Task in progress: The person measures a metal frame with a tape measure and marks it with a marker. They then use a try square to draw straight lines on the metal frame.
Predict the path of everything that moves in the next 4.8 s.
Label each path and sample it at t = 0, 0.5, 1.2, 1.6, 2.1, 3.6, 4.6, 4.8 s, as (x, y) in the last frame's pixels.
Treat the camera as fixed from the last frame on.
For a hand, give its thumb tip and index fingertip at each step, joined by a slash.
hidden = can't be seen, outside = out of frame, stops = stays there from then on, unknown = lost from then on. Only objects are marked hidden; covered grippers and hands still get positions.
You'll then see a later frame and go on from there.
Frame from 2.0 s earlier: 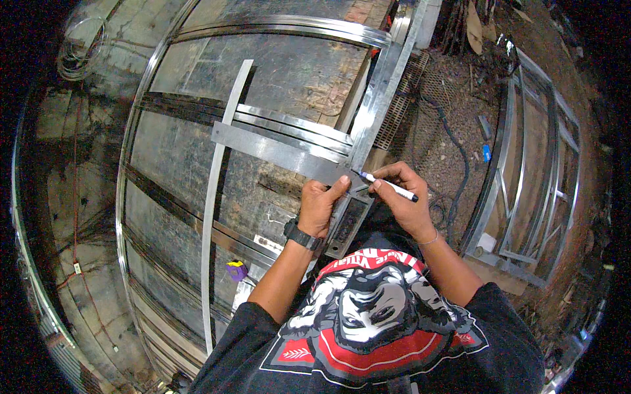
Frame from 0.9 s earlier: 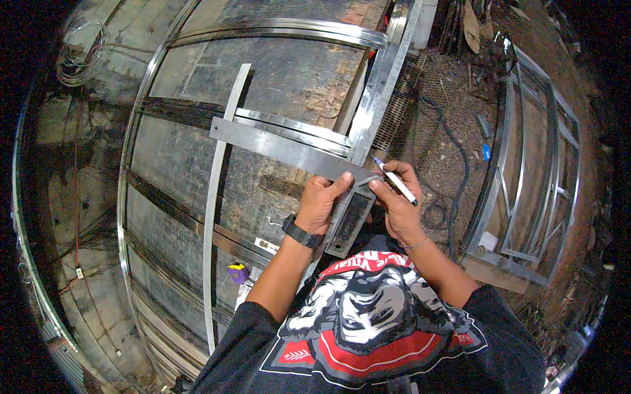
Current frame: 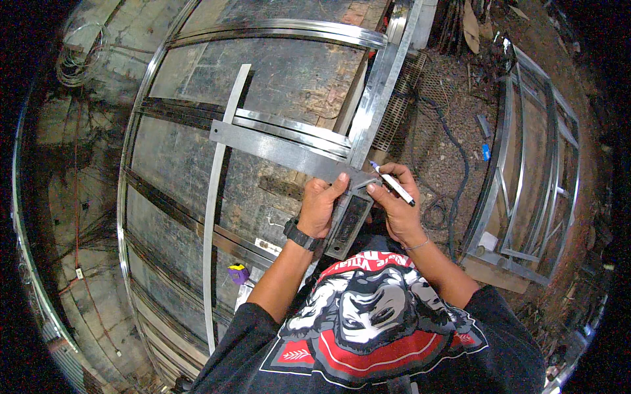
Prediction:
steel try square: (299, 160) (297, 162) (297, 162) (295, 162) (300, 165) (314, 125) stops
white marker with black end: (393, 184) (393, 185) (393, 179) (402, 187) (394, 185) (414, 156) (429, 157) (415, 154)
left hand: (350, 174)/(351, 195) (347, 176)/(349, 195) (348, 177)/(348, 195) (346, 178)/(347, 195) (349, 184)/(352, 185) (367, 135)/(364, 164) (364, 138)/(357, 167) (365, 138)/(361, 164)
right hand: (369, 189)/(380, 171) (367, 189)/(378, 172) (379, 176)/(381, 169) (390, 181)/(392, 176) (372, 187)/(385, 172) (395, 152)/(403, 142) (417, 150)/(416, 144) (396, 156)/(404, 138)

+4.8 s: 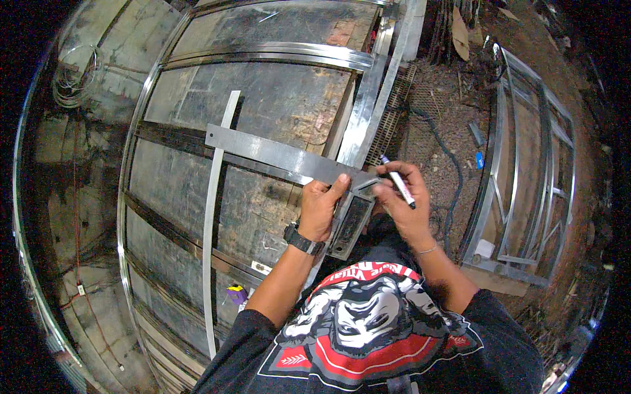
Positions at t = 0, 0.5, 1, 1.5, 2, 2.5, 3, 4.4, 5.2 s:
steel try square: (299, 162) (304, 152) (301, 150) (301, 150) (301, 152) (302, 153) (300, 152) (306, 144) (307, 146)
white marker with black end: (398, 182) (402, 177) (402, 178) (401, 177) (400, 179) (399, 178) (402, 173) (406, 171) (418, 170)
left hand: (349, 171)/(346, 196) (353, 165)/(355, 178) (349, 162)/(357, 171) (349, 163)/(355, 174) (349, 163)/(355, 176) (350, 164)/(355, 178) (347, 164)/(353, 176) (354, 152)/(358, 166) (354, 150)/(352, 174)
right hand: (379, 185)/(388, 167) (379, 178)/(391, 162) (379, 177)/(391, 161) (379, 177)/(390, 162) (379, 179)/(390, 162) (383, 174)/(390, 162) (388, 167)/(387, 163) (381, 171)/(395, 155) (409, 162)/(408, 155)

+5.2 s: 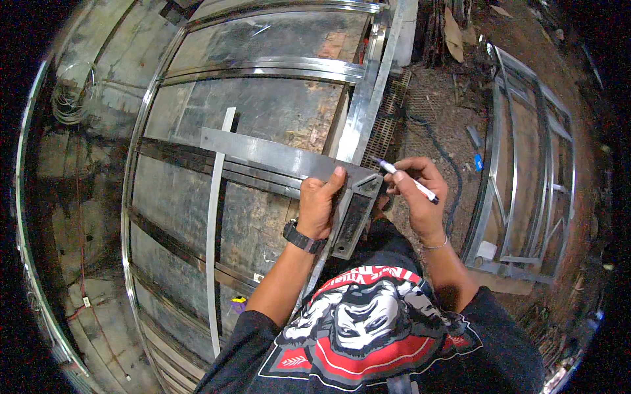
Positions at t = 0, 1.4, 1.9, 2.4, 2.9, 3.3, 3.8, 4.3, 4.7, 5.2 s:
white marker with black end: (407, 181) (389, 184) (391, 183) (389, 177) (396, 178) (400, 176) (397, 178) (407, 174) (395, 171) (404, 177)
left hand: (344, 164)/(343, 188) (335, 168)/(340, 185) (335, 170)/(343, 186) (335, 167)/(341, 188) (337, 167)/(337, 188) (345, 170)/(346, 179) (344, 160)/(345, 184) (343, 168)/(352, 177) (341, 165)/(348, 182) (343, 164)/(348, 185)
right hand: (398, 174)/(398, 167) (377, 182)/(381, 172) (379, 182)/(382, 170) (373, 178)/(373, 170) (378, 181)/(385, 166) (376, 177)/(389, 162) (375, 176)/(388, 162) (399, 165)/(399, 160) (381, 165)/(383, 163) (384, 177)/(396, 164)

